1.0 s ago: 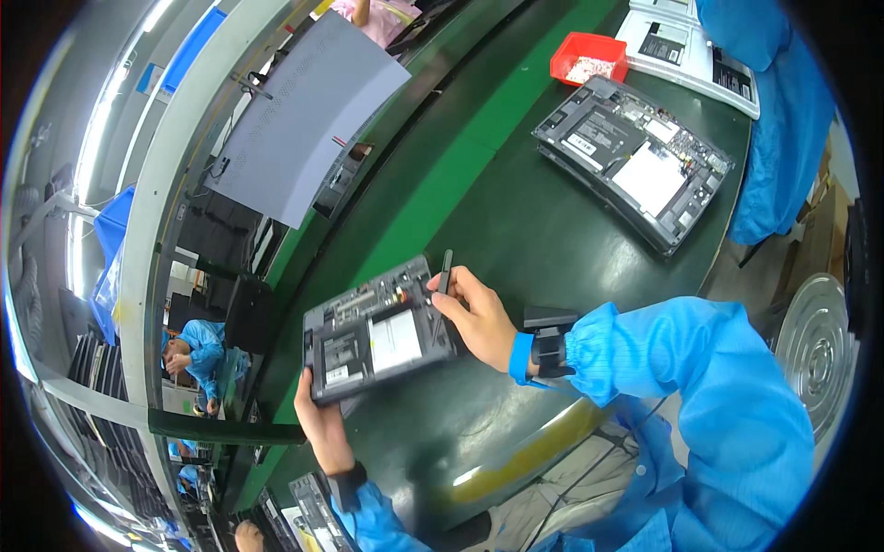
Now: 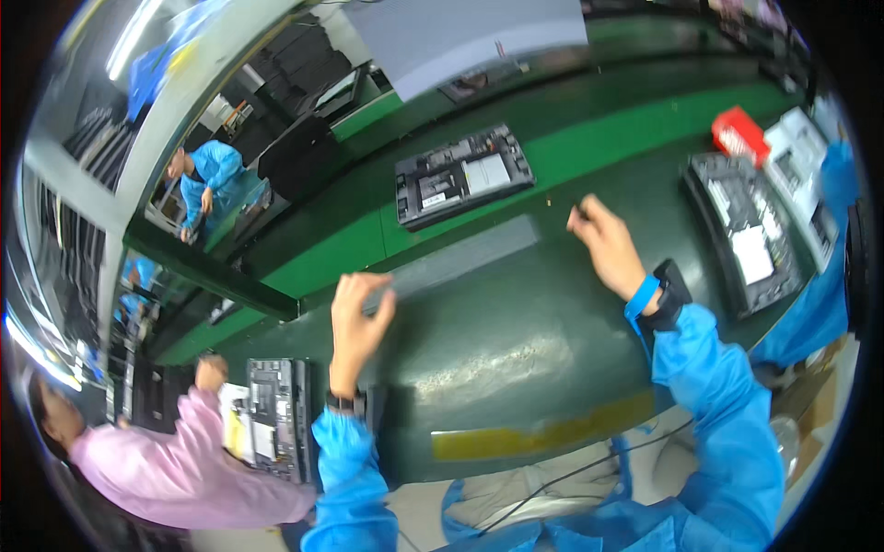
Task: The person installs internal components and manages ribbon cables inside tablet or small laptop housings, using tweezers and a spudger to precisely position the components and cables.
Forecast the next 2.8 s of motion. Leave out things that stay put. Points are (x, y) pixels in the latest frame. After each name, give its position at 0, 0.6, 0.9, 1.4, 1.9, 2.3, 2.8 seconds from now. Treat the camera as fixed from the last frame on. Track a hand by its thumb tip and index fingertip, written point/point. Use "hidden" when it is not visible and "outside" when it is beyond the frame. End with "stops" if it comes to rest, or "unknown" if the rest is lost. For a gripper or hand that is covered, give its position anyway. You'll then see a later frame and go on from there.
black spudger: (580, 213) (537, 235) (591, 203) (603, 206) (616, 197) (623, 193) (609, 222)
long clear plastic strip: (460, 257) (495, 264) stops
left hand: (394, 302)/(392, 289) (417, 311)/(400, 279) (352, 279)/(346, 270) (369, 285)/(360, 268) (392, 290)/(379, 265) (356, 273)/(365, 266) (393, 293)/(380, 259)
right hand: (579, 220)/(578, 225) (534, 266)/(530, 233) (566, 214)/(567, 205) (581, 211)/(579, 207) (594, 208)/(583, 208) (601, 205)/(590, 206) (589, 231)/(583, 193)

